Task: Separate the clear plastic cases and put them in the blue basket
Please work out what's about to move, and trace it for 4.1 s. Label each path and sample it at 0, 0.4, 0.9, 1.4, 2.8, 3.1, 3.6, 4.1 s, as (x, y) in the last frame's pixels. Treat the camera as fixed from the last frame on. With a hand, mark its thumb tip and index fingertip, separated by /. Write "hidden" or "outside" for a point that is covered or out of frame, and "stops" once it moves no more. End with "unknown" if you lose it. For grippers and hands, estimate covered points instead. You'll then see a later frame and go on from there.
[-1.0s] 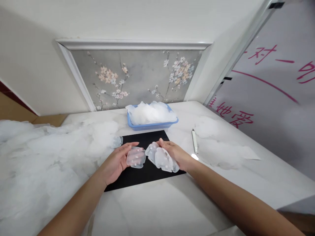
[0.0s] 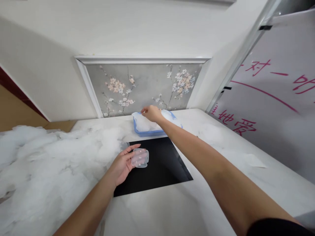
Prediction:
clear plastic case: (140, 158) (140, 157) (143, 158) (155, 149) (163, 154) (168, 152) hidden hidden
clear plastic case: hidden hidden hidden hidden (144, 161) (145, 162) (146, 164) (154, 159)
left hand: (138, 152)/(140, 145) (131, 145)/(139, 144) (130, 142)/(142, 142) (131, 158)/(131, 151) (135, 145)/(146, 148) (135, 144)/(147, 148) (135, 145)/(149, 149) (127, 153)/(130, 148)
right hand: (143, 113)/(142, 113) (141, 109)/(142, 110) (159, 154)/(153, 137) (162, 141)/(153, 144) (160, 151)/(168, 151) (162, 151)/(166, 150) (151, 174)/(144, 165) (158, 153)/(161, 153)

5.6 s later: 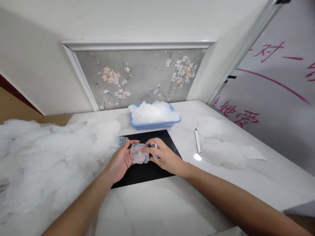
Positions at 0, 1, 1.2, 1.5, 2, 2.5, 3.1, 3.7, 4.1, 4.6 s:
clear plastic case: (139, 154) (147, 150) (148, 147) (144, 148) (147, 147) (145, 152) (147, 149) (155, 147) hidden hidden
clear plastic case: hidden (130, 145) (131, 146) (132, 148) (135, 153) (135, 153) (135, 153) (135, 153) (137, 156) (141, 151)
bunch of clear plastic cases: (156, 151) (164, 156) (164, 154) (161, 156) (163, 155) (163, 158) (164, 155) (166, 153) (166, 156) (161, 151)
left hand: (130, 139)/(138, 142) (132, 151)/(134, 154) (139, 156)/(140, 159) (147, 154)/(143, 153) (151, 173)/(147, 170) (149, 156)/(145, 167) (148, 182)/(136, 192) (149, 176)/(149, 183) (131, 154)/(131, 153) (139, 155)/(139, 140)
right hand: (150, 156)/(142, 153) (154, 146)/(150, 142) (155, 144)/(152, 140) (153, 146)/(150, 143) (154, 144)/(152, 141) (153, 147)/(151, 145) (155, 145)/(153, 142) (158, 144)/(159, 142) (156, 142)/(168, 146) (152, 154)/(148, 143)

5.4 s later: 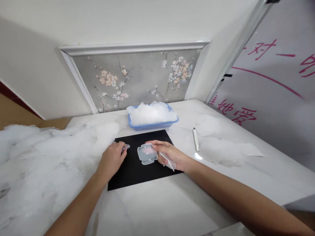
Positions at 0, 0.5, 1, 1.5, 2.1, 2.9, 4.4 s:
clear plastic case: (125, 147) (138, 153) (139, 153) (146, 154) hidden hidden hidden
clear plastic case: hidden hidden hidden (117, 153) (136, 157) (143, 157) hidden
bunch of clear plastic cases: (167, 160) (163, 156) (159, 163) (168, 163) (164, 155) (159, 167) (163, 155)
left hand: (127, 148)/(128, 150) (128, 140)/(137, 142) (130, 142)/(138, 143) (119, 152)/(119, 154) (132, 142)/(137, 147) (131, 142)/(141, 147) (135, 148)/(138, 149)
right hand: (152, 145)/(146, 144) (152, 144)/(163, 148) (147, 157)/(143, 158) (151, 147)/(148, 148) (155, 138)/(154, 143) (147, 153)/(148, 155) (154, 141)/(156, 147)

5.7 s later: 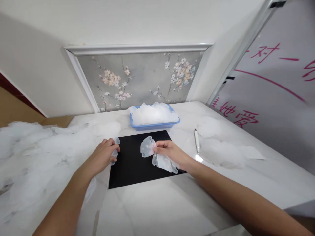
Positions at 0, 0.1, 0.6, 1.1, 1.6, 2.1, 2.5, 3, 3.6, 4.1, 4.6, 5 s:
clear plastic case: (148, 147) (147, 147) (149, 157) (155, 161) hidden hidden hidden hidden hidden hidden hidden hidden
clear plastic case: (115, 149) (115, 150) (118, 148) (131, 159) (126, 162) (139, 158) (140, 157) (147, 154) (147, 153) (151, 152) hidden hidden
clear plastic case: hidden hidden hidden hidden hidden hidden hidden (121, 142) (128, 146) (134, 149) (138, 151) (145, 151)
bunch of clear plastic cases: (165, 163) (166, 162) (165, 165) (163, 161) (164, 156) (168, 164) (159, 163) (169, 167) (169, 166) (166, 160) (157, 158) (164, 163)
left hand: (114, 157)/(118, 155) (113, 157)/(118, 156) (117, 154)/(117, 157) (135, 150)/(128, 153) (135, 147)/(129, 149) (137, 150)/(137, 148) (135, 150)/(137, 145) (120, 147)/(123, 146) (136, 148)/(135, 152) (128, 140)/(135, 141) (126, 137)/(138, 140) (126, 150)/(129, 144)
right hand: (152, 149)/(152, 150) (153, 149)/(152, 149) (153, 153)/(154, 154) (158, 150)/(158, 152) (159, 147)/(160, 147) (157, 150)/(169, 155) (150, 161)/(145, 155) (154, 155)/(147, 150) (155, 155)/(147, 148) (155, 144)/(157, 150) (152, 154)/(148, 148) (152, 149)/(155, 150)

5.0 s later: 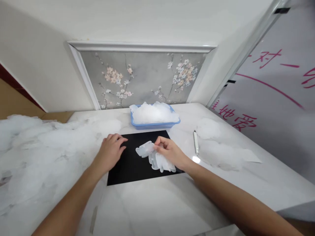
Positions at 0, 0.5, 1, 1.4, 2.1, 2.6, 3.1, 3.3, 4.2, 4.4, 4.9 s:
clear plastic case: hidden (114, 152) (124, 152) (134, 155) (147, 152) (147, 154) hidden hidden hidden hidden hidden
clear plastic case: hidden hidden hidden hidden (114, 151) (117, 161) (135, 154) (136, 154) (147, 146) (147, 148) (153, 147)
clear plastic case: hidden hidden hidden hidden hidden hidden hidden hidden (118, 144) (120, 144) (133, 151)
bunch of clear plastic cases: (163, 162) (167, 164) (167, 164) (162, 162) (169, 165) (168, 165) (166, 154) (159, 157) (167, 161) (167, 162) (161, 158)
left hand: (126, 148)/(129, 142) (115, 153)/(115, 154) (126, 138)/(123, 143) (131, 137)/(134, 143) (115, 155)/(120, 154) (123, 156)/(120, 158) (135, 143)/(136, 144) (131, 139)/(138, 142) (118, 147)/(119, 146) (124, 144)/(121, 145) (127, 136)/(136, 140)
right hand: (152, 147)/(155, 149) (152, 151)/(147, 145) (153, 151)/(148, 146) (150, 154)/(149, 147) (154, 147)/(158, 157) (153, 147)/(161, 156) (156, 139)/(164, 145) (152, 152)/(156, 147) (154, 148)/(153, 152) (154, 149)/(153, 152) (154, 149)/(154, 142)

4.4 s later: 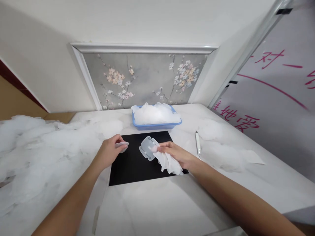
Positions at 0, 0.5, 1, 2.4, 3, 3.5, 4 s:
blue plastic basket: (157, 118) (157, 118) (157, 118) (157, 118) (153, 116) (206, 119) hidden
clear plastic case: (122, 144) (134, 151) (138, 154) (128, 125) hidden hidden hidden
bunch of clear plastic cases: (169, 163) (163, 159) (158, 160) (170, 119) hidden hidden hidden
left hand: (126, 144)/(122, 145) (129, 136)/(138, 140) (127, 134)/(142, 140) (131, 117)/(130, 124) (138, 106)/(129, 104) (183, 94)/(162, 87) outside/(307, 229)
right hand: (156, 149)/(155, 152) (155, 149)/(156, 143) (150, 158)/(145, 145) (159, 107)/(166, 112) (164, 102)/(166, 111) unknown

